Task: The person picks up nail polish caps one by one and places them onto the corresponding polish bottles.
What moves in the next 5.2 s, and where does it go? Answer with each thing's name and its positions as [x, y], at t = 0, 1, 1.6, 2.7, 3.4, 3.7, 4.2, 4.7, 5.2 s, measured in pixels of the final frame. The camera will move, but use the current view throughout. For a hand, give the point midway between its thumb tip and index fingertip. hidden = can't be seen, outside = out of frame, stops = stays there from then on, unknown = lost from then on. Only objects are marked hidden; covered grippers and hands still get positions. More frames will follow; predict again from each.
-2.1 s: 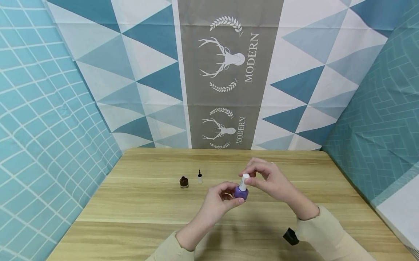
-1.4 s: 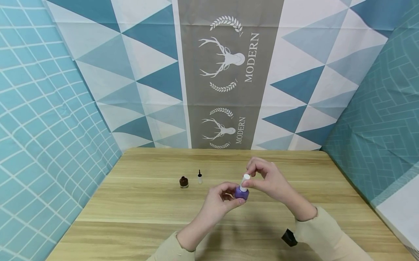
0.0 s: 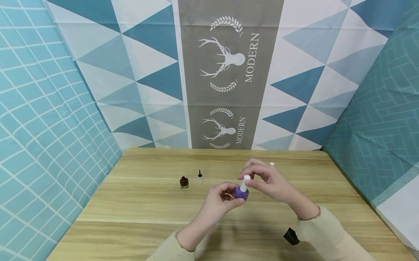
purple nail polish bottle: [242, 194] [241, 194] [241, 193] [241, 194] [240, 194] [240, 193] [240, 193] [246, 188] [262, 180]
white cap of the purple polish: [245, 183] [246, 183] [243, 182] [244, 182] [243, 182] [242, 182] [242, 182] [250, 175] [267, 168]
left hand: [240, 197] [240, 197] [240, 195] [241, 196] [240, 197] [239, 198] [239, 198] [237, 190] [211, 180]
right hand: [240, 182] [243, 185] [238, 179] [239, 181] [237, 182] [236, 182] [236, 181] [244, 174] [263, 166]

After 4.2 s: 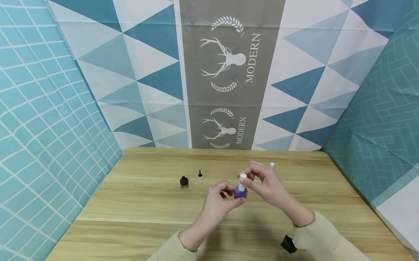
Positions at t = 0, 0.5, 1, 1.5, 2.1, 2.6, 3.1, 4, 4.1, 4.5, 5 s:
purple nail polish bottle: [240, 193] [246, 188] [263, 180] [278, 177] [285, 178] [286, 177] [284, 177] [279, 180] stops
white cap of the purple polish: [242, 182] [250, 175] [268, 168] [284, 166] [291, 168] [291, 168] [289, 169] [282, 172] stops
left hand: [240, 198] [238, 189] [212, 180] [190, 174] [178, 176] [176, 181] [178, 182] stops
right hand: [237, 181] [245, 174] [264, 167] [280, 165] [287, 165] [288, 166] [286, 166] [280, 170] stops

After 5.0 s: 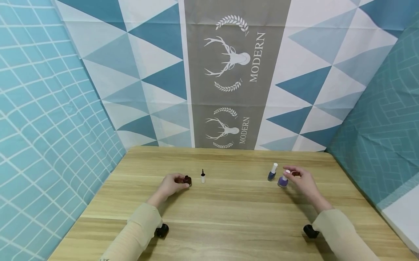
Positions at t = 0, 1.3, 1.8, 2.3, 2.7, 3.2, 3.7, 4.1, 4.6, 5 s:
right hand: [283, 171] [260, 161] [244, 160] [230, 164] [220, 168] [209, 174] [204, 177] [201, 178] stops

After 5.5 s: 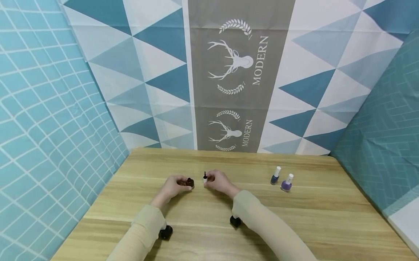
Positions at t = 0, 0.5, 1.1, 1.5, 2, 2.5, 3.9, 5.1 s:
dark red nail polish bottle: [190, 183] [190, 183] [190, 183] [190, 181] [192, 173] [196, 168] [229, 178] [239, 190]
white brush cap of the dark red polish: [205, 180] [211, 180] [226, 175] [235, 172] [246, 167] [255, 163] [267, 156] [266, 169]
left hand: [186, 187] [186, 187] [187, 186] [186, 184] [189, 178] [192, 172] [228, 183] [237, 194]
right hand: [201, 183] [206, 185] [221, 180] [230, 176] [241, 171] [250, 167] [265, 160] [266, 169]

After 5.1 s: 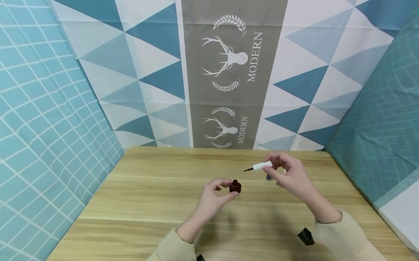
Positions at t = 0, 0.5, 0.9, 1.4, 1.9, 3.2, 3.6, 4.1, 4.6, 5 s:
white brush cap of the dark red polish: [261, 166] [260, 170] [257, 172] [255, 174] [251, 177] [245, 182] stops
right hand: [262, 166] [259, 170] [256, 172] [253, 174] [249, 177] [241, 180] [239, 180] [239, 180] [238, 181] [237, 174]

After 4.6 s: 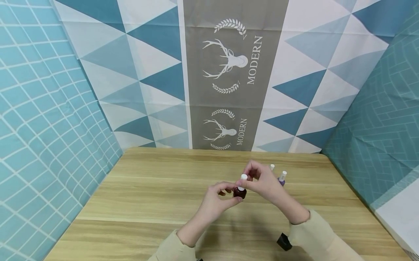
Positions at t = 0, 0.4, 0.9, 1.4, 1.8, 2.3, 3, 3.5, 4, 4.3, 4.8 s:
right hand: [238, 182] [237, 175] [238, 177] [238, 179] [238, 180] [237, 177] [237, 176] [238, 179] [239, 180] [239, 180] [237, 173]

